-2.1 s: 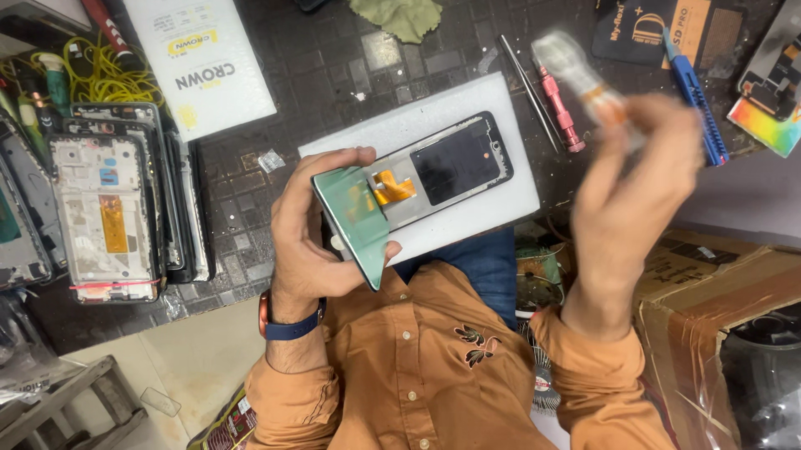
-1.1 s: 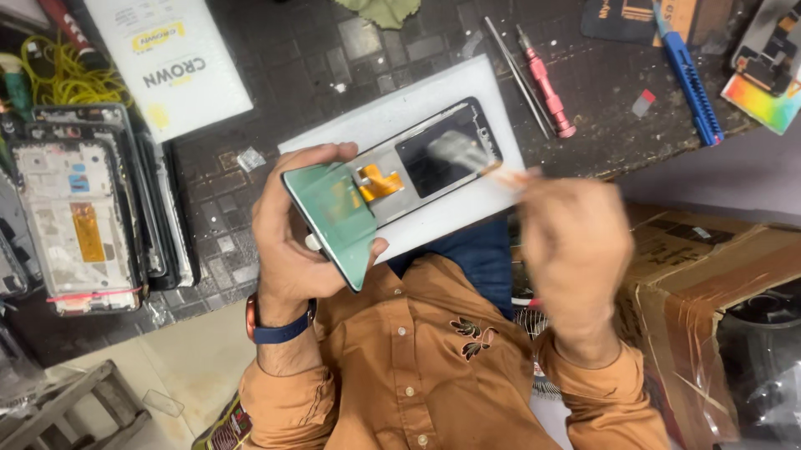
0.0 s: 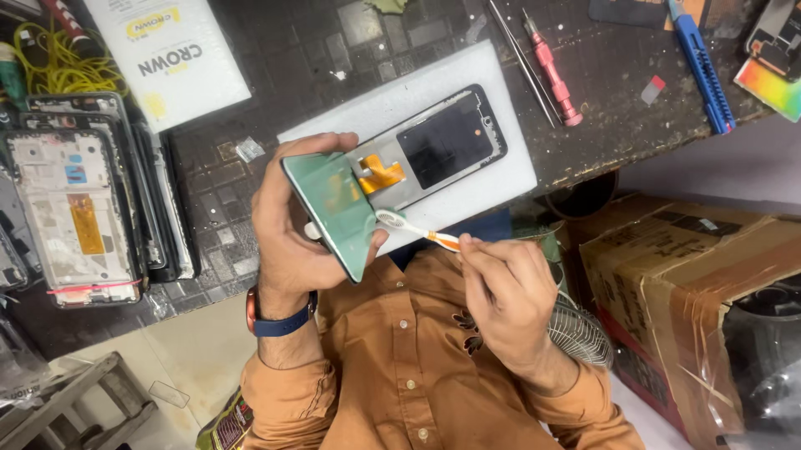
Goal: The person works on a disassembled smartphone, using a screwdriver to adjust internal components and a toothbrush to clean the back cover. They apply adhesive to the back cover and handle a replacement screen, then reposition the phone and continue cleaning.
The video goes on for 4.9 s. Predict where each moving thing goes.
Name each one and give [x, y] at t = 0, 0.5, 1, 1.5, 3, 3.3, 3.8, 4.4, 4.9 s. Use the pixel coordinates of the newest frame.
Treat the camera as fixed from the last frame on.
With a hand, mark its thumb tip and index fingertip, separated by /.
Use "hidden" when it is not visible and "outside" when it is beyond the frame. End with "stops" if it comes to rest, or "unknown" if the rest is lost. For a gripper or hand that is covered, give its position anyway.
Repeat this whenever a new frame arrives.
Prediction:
white and orange toothbrush: [441, 239] [476, 210] [395, 246] [371, 269] [384, 223] [467, 228] [396, 200] [385, 237] [382, 218]
green-backed phone screen: [332, 210] [327, 210] [307, 217] stops
left hand: [386, 228]/[330, 144] [384, 227]/[331, 146] [379, 232]/[317, 151] [377, 226]/[314, 149] [375, 224]/[311, 147] [377, 227]/[318, 139] [379, 230]/[293, 118] [377, 230]/[308, 128] [386, 229]/[278, 115]
right hand: [471, 240]/[478, 239] [490, 239]/[495, 209] [432, 292]/[419, 246] [425, 322]/[415, 278] [415, 285]/[412, 236] [484, 293]/[483, 249] [424, 255]/[422, 208] [425, 274]/[413, 229] [415, 279]/[408, 236]

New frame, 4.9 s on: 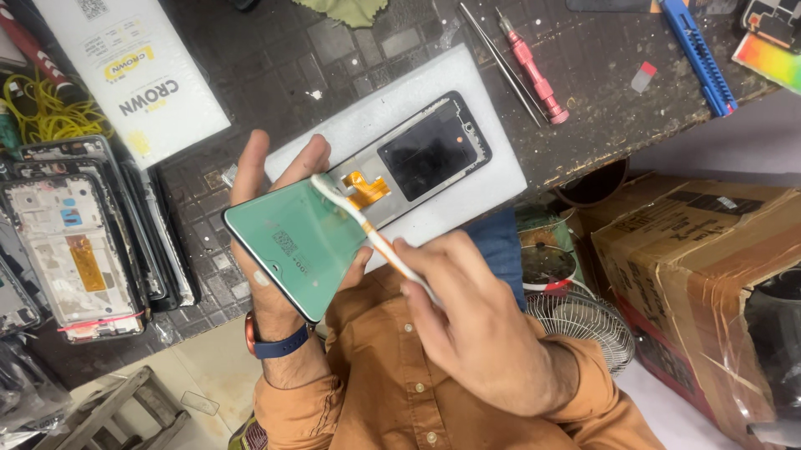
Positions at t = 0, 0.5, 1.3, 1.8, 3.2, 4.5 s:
white and orange toothbrush: [376, 239] [394, 233] [340, 286] [425, 260] [488, 245] [467, 239]
left hand: [378, 251]/[264, 146] [382, 255]/[272, 153] [374, 258]/[277, 151] [376, 253]/[312, 174] [383, 256]/[318, 172] [384, 245]/[317, 163]
right hand: [412, 298]/[402, 255] [428, 284]/[424, 241] [396, 330]/[383, 288] [457, 304]/[452, 264] [506, 289]/[505, 255] [511, 265]/[511, 233]

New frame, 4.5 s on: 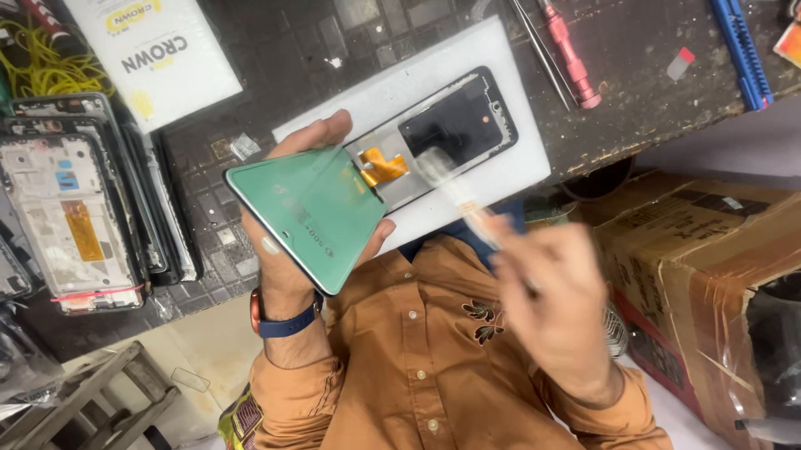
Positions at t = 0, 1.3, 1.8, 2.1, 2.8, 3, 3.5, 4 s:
white and orange toothbrush: [478, 219] [525, 139] [567, 192] [571, 178] [484, 246] [453, 263] [387, 276] [371, 228]
green-backed phone screen: [308, 212] [318, 218] [325, 216] [325, 217] [322, 213] [324, 215] [352, 219] [362, 215]
left hand: [393, 221]/[325, 128] [394, 231]/[331, 139] [395, 229]/[331, 135] [395, 230]/[331, 141] [400, 229]/[326, 137] [402, 231]/[327, 137] [395, 229]/[332, 146] [394, 229]/[332, 148]
right hand: [523, 248]/[525, 214] [524, 183]/[524, 155] [557, 236]/[567, 204] [552, 225]/[563, 191] [499, 285]/[504, 259] [474, 300]/[475, 278] [423, 321]/[408, 279] [410, 290]/[395, 261]

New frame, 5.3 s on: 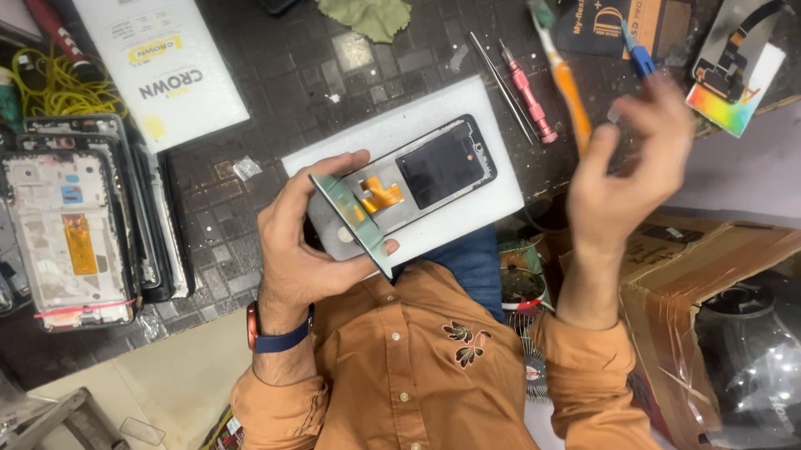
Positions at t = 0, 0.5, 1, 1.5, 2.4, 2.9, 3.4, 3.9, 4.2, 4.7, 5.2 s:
white and orange toothbrush: [567, 85] [579, 69] stops
green-backed phone screen: [352, 220] [356, 222] [357, 223] [360, 217] [368, 220] [364, 224] [349, 216] [350, 213] [349, 214] stops
blue and white glue tube: hidden hidden hidden [641, 99] [532, 181] [519, 226] [516, 247] [526, 273] [545, 291] [517, 270] [521, 250]
small white glue cap: hidden hidden hidden [614, 61] [531, 56] stops
left hand: [393, 237]/[352, 155] [392, 236]/[347, 152] [391, 234]/[347, 152] [395, 237]/[355, 156] [381, 245]/[346, 158] [382, 247]/[348, 157] [377, 238]/[341, 151] [383, 236]/[342, 148] stops
right hand: [621, 130]/[629, 112] outside outside [619, 80]/[618, 74] [486, 176]/[498, 137] [461, 237]/[515, 160] [498, 265]/[528, 201] [511, 274]/[509, 257] [533, 287]/[534, 296] [519, 258]/[521, 252] [546, 244]/[528, 242]

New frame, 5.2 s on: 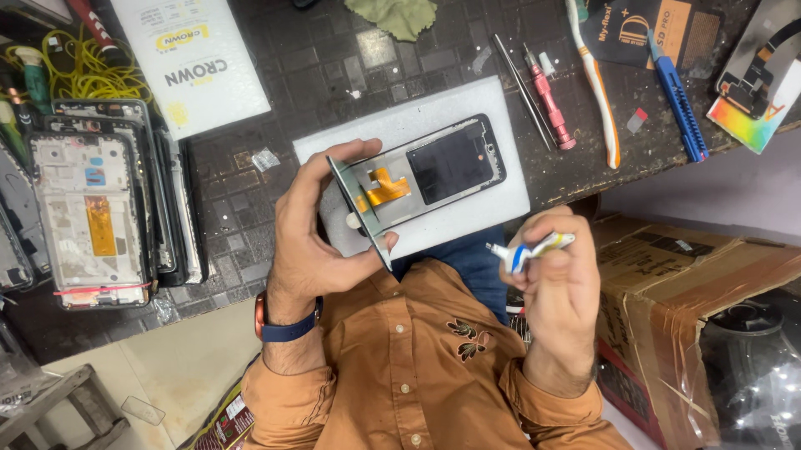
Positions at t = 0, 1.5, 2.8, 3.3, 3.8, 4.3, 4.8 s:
green-backed phone screen: [358, 212] [356, 212] [377, 212] [383, 215] stops
blue and white glue tube: [528, 252] [559, 255] [434, 174] [433, 177] [434, 179] [431, 177] [429, 167]
left hand: [393, 233]/[362, 144] [394, 232]/[360, 142] [380, 231]/[357, 137] stops
right hand: [553, 247]/[535, 245] [542, 242]/[555, 237] [445, 163]/[416, 159] [455, 165]/[415, 162] [435, 163]/[416, 164] [443, 168]/[413, 159] [446, 160]/[415, 150]

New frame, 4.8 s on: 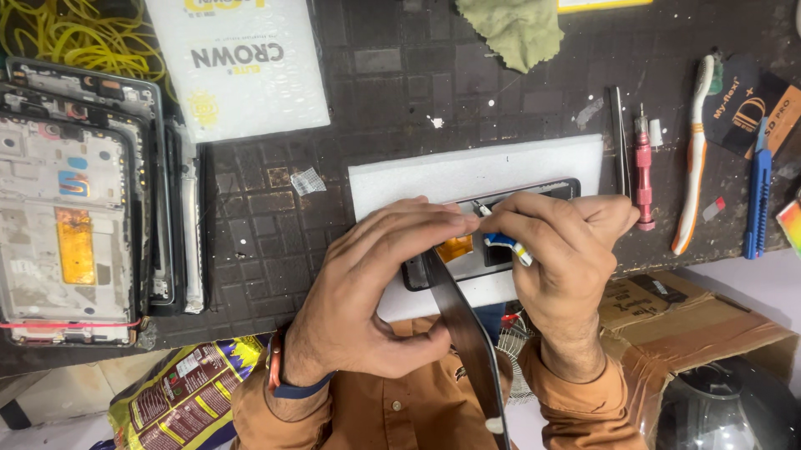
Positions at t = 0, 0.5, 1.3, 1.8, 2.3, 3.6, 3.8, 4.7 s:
green-backed phone screen: [466, 335] [465, 341] [462, 347] [457, 346] [448, 348] stops
blue and white glue tube: [503, 241] [507, 238] [512, 236] [519, 234] [518, 239] [533, 234] [539, 232] [550, 230]
right hand: [522, 234]/[495, 220] [522, 235]/[496, 219] [522, 234]/[503, 219] [530, 235]/[508, 217] [533, 243]/[511, 222] [546, 248]/[524, 222] [550, 246]/[528, 221] [558, 244]/[538, 218]

